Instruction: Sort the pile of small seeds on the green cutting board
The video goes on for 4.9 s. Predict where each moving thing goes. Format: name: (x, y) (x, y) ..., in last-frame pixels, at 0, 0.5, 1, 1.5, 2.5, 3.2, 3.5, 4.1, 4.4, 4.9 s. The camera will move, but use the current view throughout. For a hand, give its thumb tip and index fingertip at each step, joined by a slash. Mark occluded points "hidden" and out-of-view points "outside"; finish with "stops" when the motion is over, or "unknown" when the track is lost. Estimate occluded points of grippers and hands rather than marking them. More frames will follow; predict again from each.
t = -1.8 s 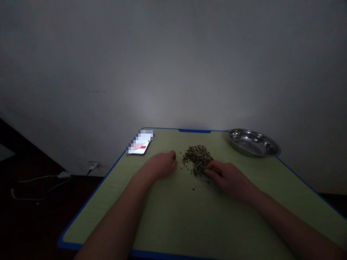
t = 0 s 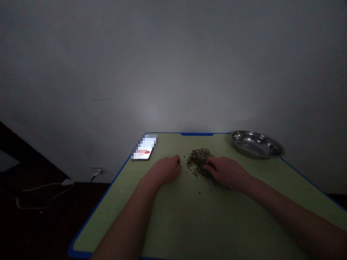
clear plastic protractor: (208, 176) (212, 180) (211, 178) (213, 179) (209, 176) (204, 172) (203, 174) (201, 173) (196, 172) (191, 173)
pile of small seeds: (199, 161) (200, 161) (200, 161) (200, 161) (200, 160) (199, 159) (200, 159) (199, 158) (200, 156) (204, 153)
right hand: (206, 166)/(209, 169) (209, 170)/(212, 174) (207, 170)/(210, 174) (209, 167)/(211, 170) (208, 165)/(210, 169) (202, 165)/(205, 167) (202, 166)/(204, 169) (200, 165)/(203, 167) (195, 165)/(198, 167) (187, 168)/(189, 167)

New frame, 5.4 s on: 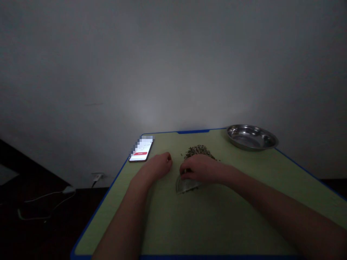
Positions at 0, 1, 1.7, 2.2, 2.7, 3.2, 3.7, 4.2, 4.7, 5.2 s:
clear plastic protractor: (187, 184) (200, 209) (211, 224) (218, 235) (223, 238) (224, 239) (225, 240) (226, 239) (229, 214) (218, 155)
left hand: (170, 161)/(170, 162) (172, 161)/(172, 162) (175, 158)/(171, 164) (176, 158)/(172, 165) (177, 159)/(172, 165) (177, 160)/(173, 166) (177, 161)/(172, 167) (177, 161)/(172, 167) (176, 161)/(172, 167) (173, 161)/(171, 167)
right hand: (183, 176)/(181, 176) (192, 202)/(189, 200) (201, 218)/(197, 215) (207, 224)/(206, 222) (212, 226)/(211, 225) (214, 227)/(214, 229) (215, 229)/(214, 230) (217, 231)/(215, 231) (222, 203)/(226, 208) (219, 149)/(218, 153)

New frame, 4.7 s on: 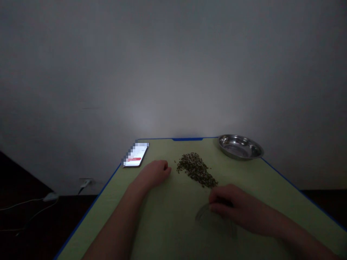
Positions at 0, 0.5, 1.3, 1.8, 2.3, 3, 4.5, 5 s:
clear plastic protractor: (216, 220) (208, 162) (197, 156) (206, 160) (211, 160) (209, 164) (209, 155) (209, 164)
right hand: (211, 209)/(214, 214) (209, 156)/(208, 160) (199, 152)/(197, 152) (209, 153)/(204, 155) (212, 154)/(209, 154) (210, 158)/(207, 156) (211, 150)/(209, 150) (211, 156)/(209, 158)

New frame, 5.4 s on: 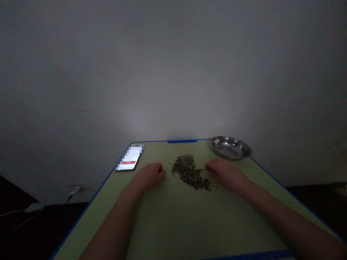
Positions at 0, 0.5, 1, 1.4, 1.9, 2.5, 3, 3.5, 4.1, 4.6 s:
clear plastic protractor: (206, 176) (215, 187) (222, 182) (233, 183) (234, 187) (235, 193) (237, 195) (238, 194) (229, 201) (226, 205)
left hand: (163, 172)/(160, 176) (164, 171)/(161, 176) (163, 172)/(161, 176) (163, 172)/(161, 176) (154, 162)/(153, 165) (142, 151)/(129, 149) (144, 147)/(130, 147) (146, 144)/(133, 142) (160, 162)/(157, 167) (161, 166)/(158, 172)
right hand: (210, 169)/(209, 172) (218, 180)/(216, 183) (224, 174)/(221, 176) (232, 174)/(230, 176) unknown

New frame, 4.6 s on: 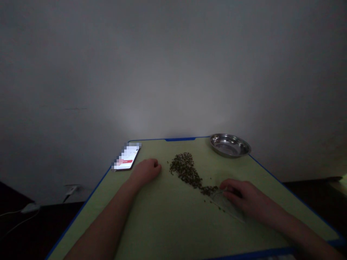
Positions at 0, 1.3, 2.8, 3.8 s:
clear plastic protractor: (225, 204) (215, 213) (204, 239) (195, 245)
right hand: (224, 192)/(220, 194) (214, 201)/(208, 200) (204, 227)/(197, 225) (187, 233)/(181, 231)

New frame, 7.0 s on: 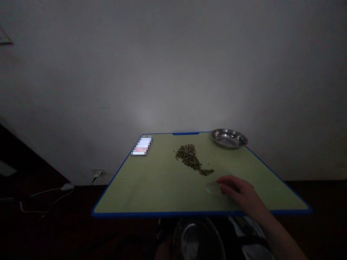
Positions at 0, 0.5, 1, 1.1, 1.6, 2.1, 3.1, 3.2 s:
clear plastic protractor: (218, 191) (218, 192) (219, 185) (218, 182) (220, 163) (214, 163) (217, 170) (218, 169)
round steel bowl: hidden (200, 245) (197, 231) stops
right hand: (220, 186)/(217, 184) (221, 186)/(217, 184) (221, 180)/(220, 179) (220, 175)/(219, 176) (222, 158)/(219, 157) (217, 159)/(212, 157) (218, 162)/(213, 161) (219, 161)/(214, 161)

